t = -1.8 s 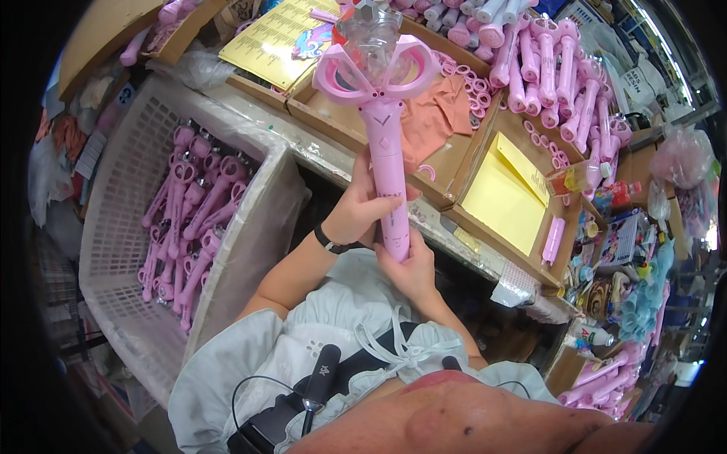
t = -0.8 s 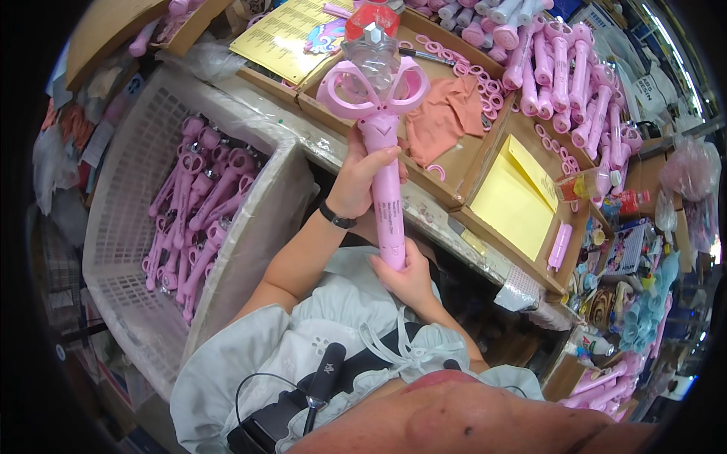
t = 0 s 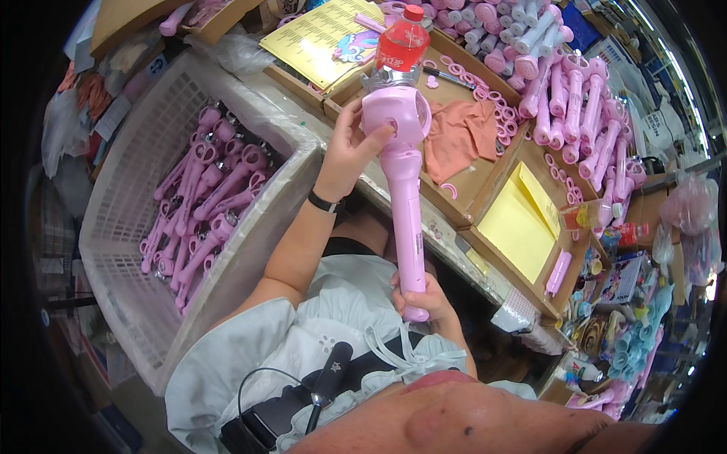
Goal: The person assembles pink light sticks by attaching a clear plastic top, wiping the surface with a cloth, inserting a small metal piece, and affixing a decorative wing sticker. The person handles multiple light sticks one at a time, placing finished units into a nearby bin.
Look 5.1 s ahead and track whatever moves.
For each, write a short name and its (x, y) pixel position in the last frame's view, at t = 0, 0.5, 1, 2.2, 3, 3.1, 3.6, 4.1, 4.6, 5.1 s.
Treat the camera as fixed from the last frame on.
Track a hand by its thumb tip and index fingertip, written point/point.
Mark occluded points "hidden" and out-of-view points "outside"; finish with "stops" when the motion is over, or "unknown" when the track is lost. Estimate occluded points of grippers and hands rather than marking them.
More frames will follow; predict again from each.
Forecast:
pink light stick with silver crown: (403, 193) (405, 193) (602, 141) (623, 162) (620, 155) stops
pink light stick with silver crown: hidden hidden hidden hidden hidden hidden hidden (212, 248) (216, 244) (155, 205)
left hand: (380, 126)/(370, 99) (388, 136)/(375, 105) (388, 160)/(395, 152) (391, 208)/(395, 204) (389, 215)/(394, 212) (389, 215)/(394, 212) (241, 191)/(249, 196) (221, 241)/(219, 241) (222, 250)/(211, 232) (157, 189)/(157, 181)
right hand: (405, 299)/(393, 281) (412, 302)/(395, 285) (569, 198)/(563, 190) (609, 177)/(614, 176) (610, 170)/(615, 164) (611, 169)/(615, 164) (641, 224)/(646, 219) (638, 240)/(640, 241) (616, 246)/(620, 238) (441, 140)/(450, 131)

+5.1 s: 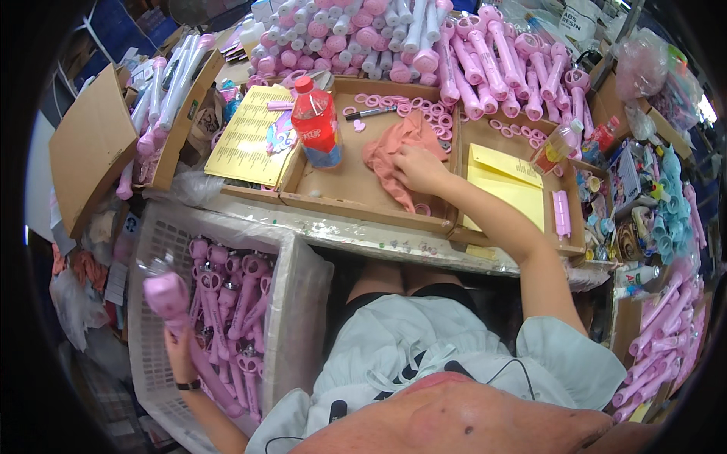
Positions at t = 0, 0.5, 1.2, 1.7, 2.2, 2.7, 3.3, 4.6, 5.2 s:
pink light stick with silver crown: (191, 343) (384, 221) (420, 175) (441, 223) (432, 216) (430, 192) (306, 259) (397, 258) (386, 254)
salmon wiping cloth: (400, 154) (405, 214) (387, 244) (443, 187) (434, 206) (389, 258) (418, 295) (429, 193) (441, 205)
left hand: (186, 330)/(182, 323) (394, 237)/(386, 211) (406, 279)/(398, 252) (407, 304)/(412, 276) (333, 252)/(351, 249) (346, 254)/(360, 241) (240, 253)/(269, 207) (413, 266)/(378, 219) (406, 253)/(366, 210)
right hand: (391, 171)/(394, 159) (389, 220)/(397, 199) (378, 240)/(375, 212) (480, 172)/(431, 153) (463, 190)/(419, 164) (393, 242)/(392, 235) (396, 309)/(392, 305) (433, 174)/(416, 173) (422, 209)/(422, 187)

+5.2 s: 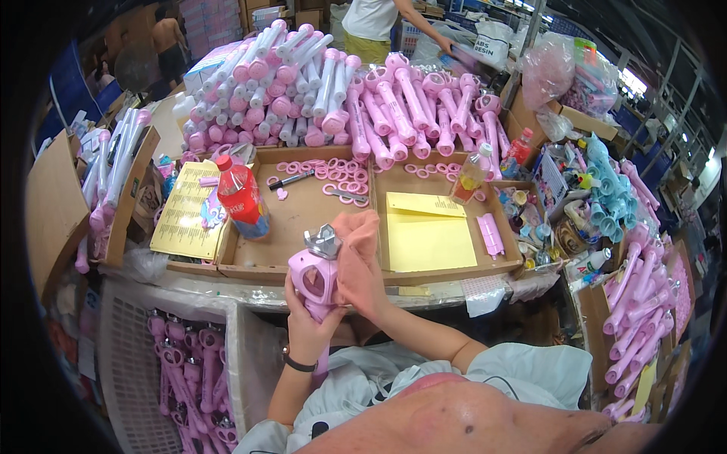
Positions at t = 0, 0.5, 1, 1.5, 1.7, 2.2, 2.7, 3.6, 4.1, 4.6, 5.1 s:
pink light stick with silver crown: (319, 309) (325, 315) (314, 325) (298, 333) (304, 335) (306, 333) (314, 330) (289, 324) (304, 318) (306, 306) (305, 306)
salmon wiping cloth: (358, 255) (356, 244) (348, 251) (326, 241) (326, 241) (326, 241) (326, 241) (323, 248) (291, 254) (344, 271) (332, 274)
left hand: (336, 306)/(294, 272) (335, 312)/(308, 276) (317, 319)/(296, 280) (277, 325)/(294, 296) (288, 329)/(296, 292) (287, 327)/(301, 299) (301, 322)/(308, 291) (273, 305)/(277, 290) (316, 287)/(278, 256) (318, 295)/(283, 266) (313, 295)/(278, 264)
right hand: (341, 263)/(339, 243) (350, 228)/(335, 227) (333, 255)/(323, 242) (481, 343)/(459, 349) (582, 378)/(560, 386) (583, 381)/(567, 391) (581, 428)/(562, 450) (326, 236)/(319, 223) (288, 266)/(288, 247) (314, 235)/(301, 234) (320, 245)/(312, 233)

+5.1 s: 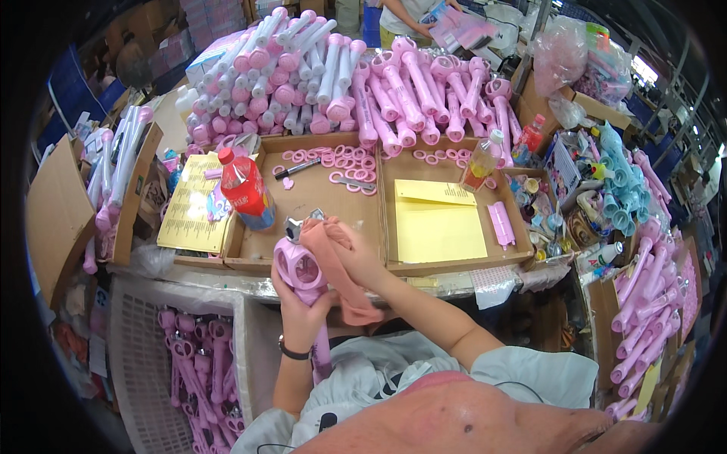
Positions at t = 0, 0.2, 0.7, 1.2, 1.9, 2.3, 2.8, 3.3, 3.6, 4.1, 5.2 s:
pink light stick with silver crown: (311, 300) (314, 303) (325, 316) (327, 325) (336, 326) (322, 324) (258, 285) (318, 267) (325, 269) (323, 270) (322, 280)
salmon wiping cloth: (337, 267) (353, 278) (378, 266) (383, 272) (383, 288) (368, 248) (317, 219) stops
left hand: (318, 288)/(283, 257) (306, 296)/(294, 258) (303, 312)/(334, 283) (300, 318)/(341, 292) (359, 337)/(308, 285) (342, 340)/(292, 282) (220, 295)/(237, 252) (329, 271)/(329, 265) (345, 281)/(335, 266) (344, 284)/(340, 265) (338, 296)/(337, 263)
right hand: (325, 237)/(318, 224) (339, 229)/(314, 224) (329, 232)/(317, 234) (351, 251)/(329, 232) (342, 273)/(322, 267) (332, 224)/(318, 218) (334, 342)/(322, 306) (352, 344)/(338, 322) (346, 339)/(344, 319) (348, 339)/(348, 318) (354, 343)/(349, 317)

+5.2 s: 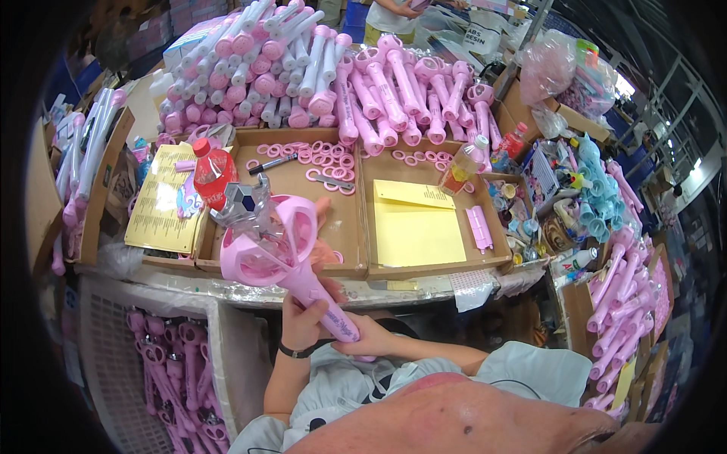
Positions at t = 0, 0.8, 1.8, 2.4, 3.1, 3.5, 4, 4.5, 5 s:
pink light stick with silver crown: (301, 284) (315, 285) (505, 61) (476, 45) (469, 50) (472, 51) (472, 50) (509, 127) (514, 104)
left hand: (321, 303)/(317, 266) (332, 310)/(284, 250) (310, 255)/(306, 252) (304, 259)/(300, 258) (299, 275)/(296, 266) (298, 276)/(300, 261) (297, 271)/(297, 252) (303, 241)/(299, 235) (304, 235)/(297, 239)
right hand: (335, 349)/(328, 322) (401, 296)/(381, 238) (541, 95)/(529, 99) (484, 45)/(488, 55) (475, 49)/(480, 58) (481, 51)/(482, 61) (487, 54)/(484, 59) (577, 174)/(556, 183) (557, 134)/(537, 142)

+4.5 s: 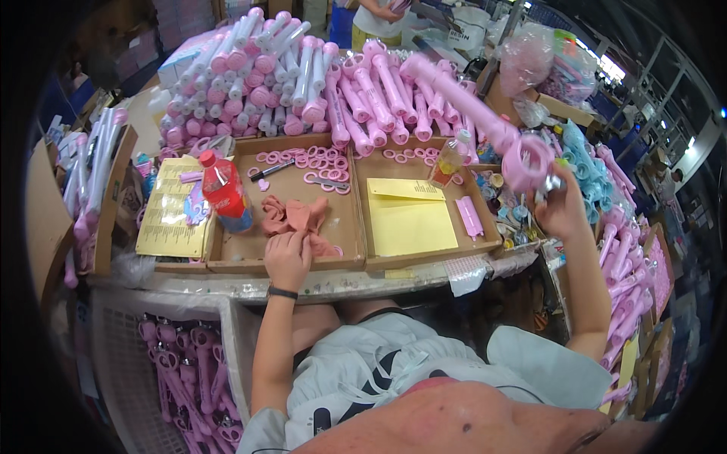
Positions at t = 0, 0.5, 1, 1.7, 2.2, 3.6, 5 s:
pink light stick with silver crown: (486, 120) (490, 99) (461, 37) (478, 14) (482, 7) (461, 92) (344, 195)
left hand: (305, 239)/(301, 234) (305, 234)/(299, 238) (347, 196)/(310, 183) (339, 223)/(303, 209) (337, 235)/(300, 219) (341, 175)/(306, 153) (329, 258)/(312, 249)
right hand: (553, 158)/(535, 168) (532, 122)/(515, 131) (477, 40)/(478, 49) (475, 16)/(487, 31) (483, 8)/(490, 18) (538, 114)/(522, 122) (475, 328)/(478, 335)

